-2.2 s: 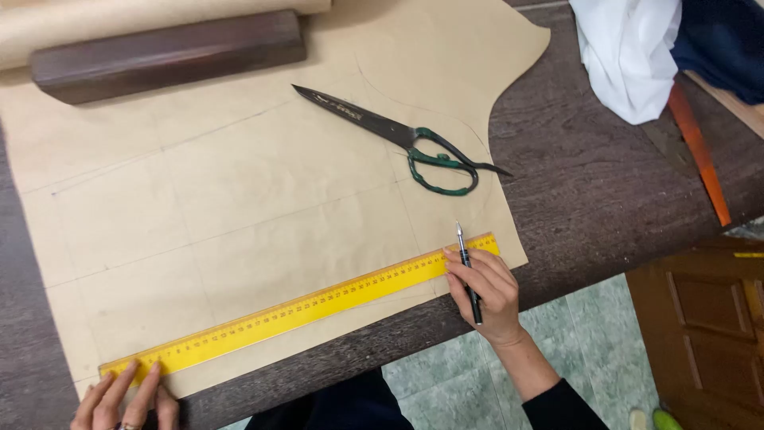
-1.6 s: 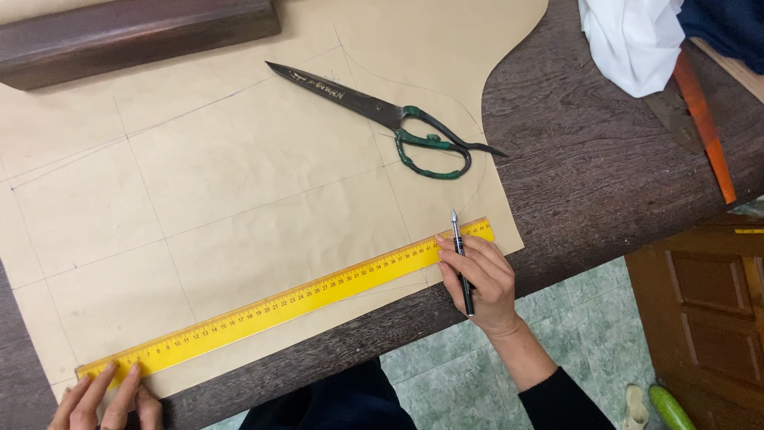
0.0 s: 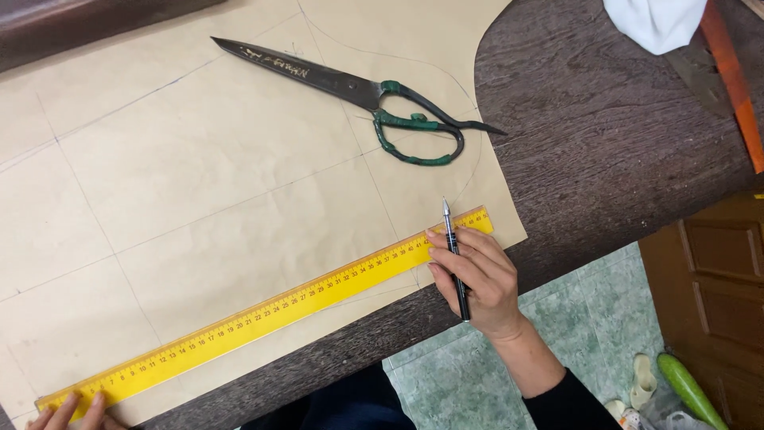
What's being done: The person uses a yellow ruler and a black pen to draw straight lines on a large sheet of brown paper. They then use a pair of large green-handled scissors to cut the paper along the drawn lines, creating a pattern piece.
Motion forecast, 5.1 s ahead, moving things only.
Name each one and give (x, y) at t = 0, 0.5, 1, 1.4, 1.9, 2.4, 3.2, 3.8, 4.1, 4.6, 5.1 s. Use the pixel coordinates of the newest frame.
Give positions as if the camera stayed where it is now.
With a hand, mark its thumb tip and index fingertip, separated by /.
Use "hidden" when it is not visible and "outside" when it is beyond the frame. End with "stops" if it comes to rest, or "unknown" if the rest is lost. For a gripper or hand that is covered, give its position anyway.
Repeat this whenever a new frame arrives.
yellow ruler: (265, 317) (266, 316) (268, 313) (269, 312) (272, 311) (254, 324) (183, 367) (210, 356) (217, 347) (255, 279) (201, 191)
black pen: (456, 262) (456, 262) (457, 262) (456, 260) (461, 258) (114, 289) outside (171, 182) (366, 120) (391, 91) (482, 74)
large green-handled scissors: (365, 94) (365, 94) (365, 94) (365, 94) (365, 94) (365, 94) (365, 94) (365, 94) (360, 94) (376, 99) (462, 84)
right hand: (433, 260)/(431, 253) (433, 260)/(430, 252) (432, 258)/(430, 251) (432, 257)/(430, 250) (447, 250)/(437, 245) (82, 312)/(77, 293) outside (161, 191)/(145, 180) (348, 138)/(340, 100) (377, 117)/(364, 86) (462, 101)/(456, 74)

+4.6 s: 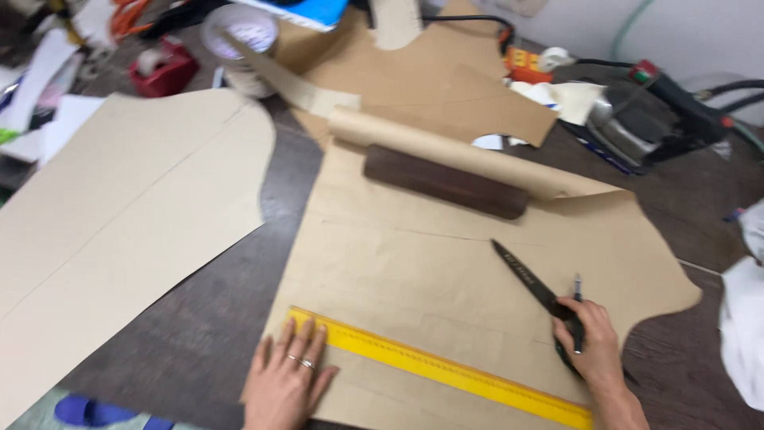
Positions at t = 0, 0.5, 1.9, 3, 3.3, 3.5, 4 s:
yellow ruler: (442, 373) (426, 289) (454, 242) stops
black pen: (578, 315) (635, 341) (579, 293) stops
large green-handled scissors: (559, 309) (613, 336) (624, 339) stops
left hand: (336, 369)/(321, 325) (344, 309)/(320, 254) (350, 256)/(348, 224) (334, 260)/(333, 229) stops
right hand: (556, 321)/(560, 301) (610, 346)/(615, 328) (569, 286)/(567, 275) stops

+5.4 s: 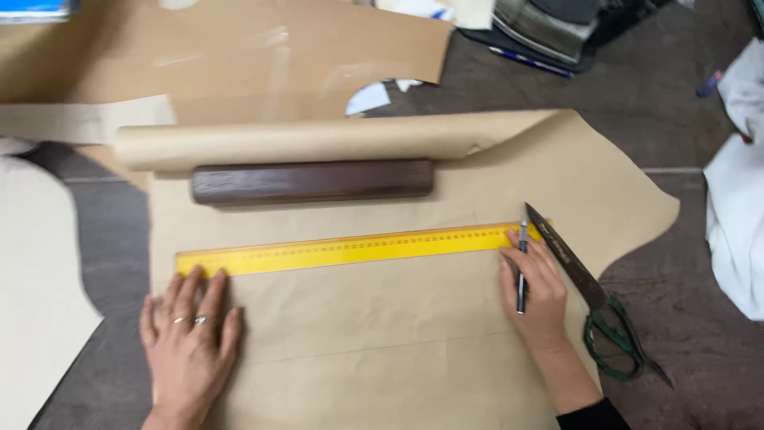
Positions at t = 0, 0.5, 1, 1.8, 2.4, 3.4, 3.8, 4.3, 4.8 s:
yellow ruler: (363, 248) (349, 256) (319, 259) (332, 258) (359, 265) outside outside outside outside
black pen: (522, 265) (384, 272) (115, 238) (188, 244) (395, 273) (224, 321) (201, 265) stops
left hand: (237, 312)/(220, 273) (244, 296)/(223, 271) (240, 297)/(226, 275) (248, 300)/(230, 270) outside/(239, 404) outside outside outside outside
right hand: (505, 262)/(502, 250) (365, 262)/(353, 249) (106, 266)/(126, 260) (161, 253)/(151, 248) (392, 284)/(374, 271) (224, 347)/(200, 334) (196, 290)/(177, 274) (195, 285)/(182, 269) (192, 283)/(182, 270)

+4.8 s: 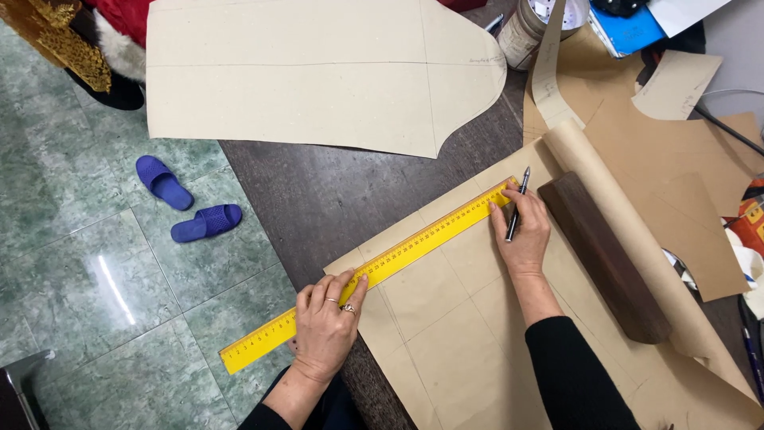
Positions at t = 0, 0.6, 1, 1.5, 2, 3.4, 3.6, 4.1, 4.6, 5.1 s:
left hand: (356, 295)/(366, 277) (358, 292)/(367, 275) (360, 291)/(368, 275) (360, 291)/(368, 276) (360, 293)/(368, 276) (363, 291)/(369, 273) (363, 291)/(369, 274) (403, 295)/(399, 291) (423, 271)/(427, 252) (418, 267)/(426, 252)

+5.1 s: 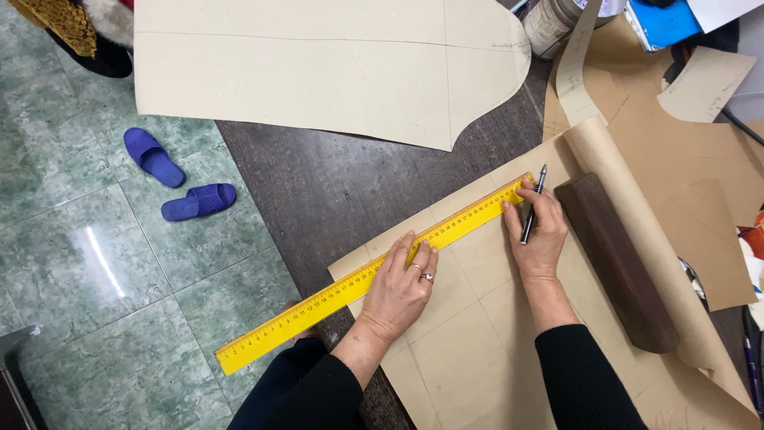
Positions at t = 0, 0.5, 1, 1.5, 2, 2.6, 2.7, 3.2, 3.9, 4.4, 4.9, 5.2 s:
yellow ruler: (386, 266) (386, 268) (387, 268) (384, 268) (385, 269) (386, 267) (385, 266) (390, 268) (390, 267) (382, 270) (378, 269) (390, 287)
black pen: (534, 205) (534, 207) (534, 206) (533, 205) (533, 205) (534, 207) (533, 205) (517, 214) (394, 250) (513, 178) (541, 179) (482, 278)
left hand: (425, 269)/(434, 253) (425, 269)/(435, 254) (426, 270)/(436, 254) (425, 269)/(434, 254) (424, 269)/(434, 254) (437, 280)/(437, 257) (440, 280)/(440, 255) (449, 278)/(446, 255) (449, 273)/(448, 271) (444, 274)/(447, 246) (424, 285)/(440, 248) (411, 312)/(435, 289)
right hand: (505, 202)/(517, 194) (506, 203)/(518, 194) (505, 203)/(518, 194) (504, 203)/(517, 193) (504, 203)/(517, 193) (505, 203)/(518, 194) (504, 203)/(517, 194) (485, 207)/(471, 201) (370, 267)/(371, 263) (486, 191)/(484, 187) (520, 178)/(511, 172) (456, 293)/(460, 262)

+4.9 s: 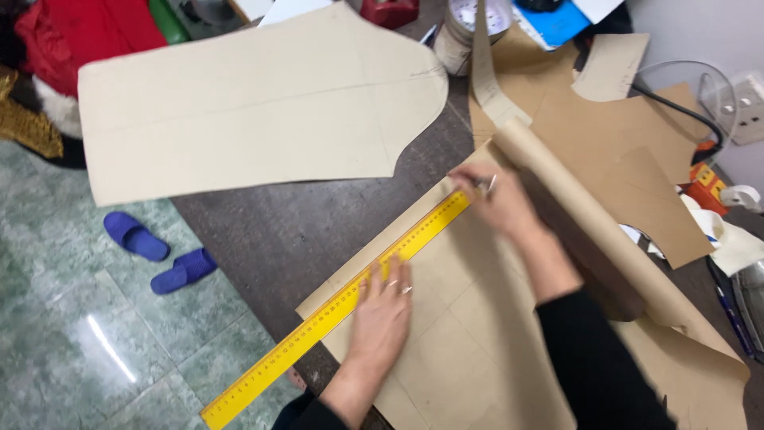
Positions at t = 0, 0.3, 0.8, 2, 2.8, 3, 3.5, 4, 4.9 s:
yellow ruler: (351, 296) (363, 311) (430, 276) (510, 282) stops
black pen: (477, 182) (444, 284) (512, 321) (579, 338) stops
left hand: (398, 302)/(404, 264) (390, 331)/(407, 304) (407, 286)/(427, 265) (443, 255)/(452, 226) stops
right hand: (459, 184)/(451, 181) (423, 303)/(421, 274) (485, 318)/(498, 306) (546, 330)/(567, 316) stops

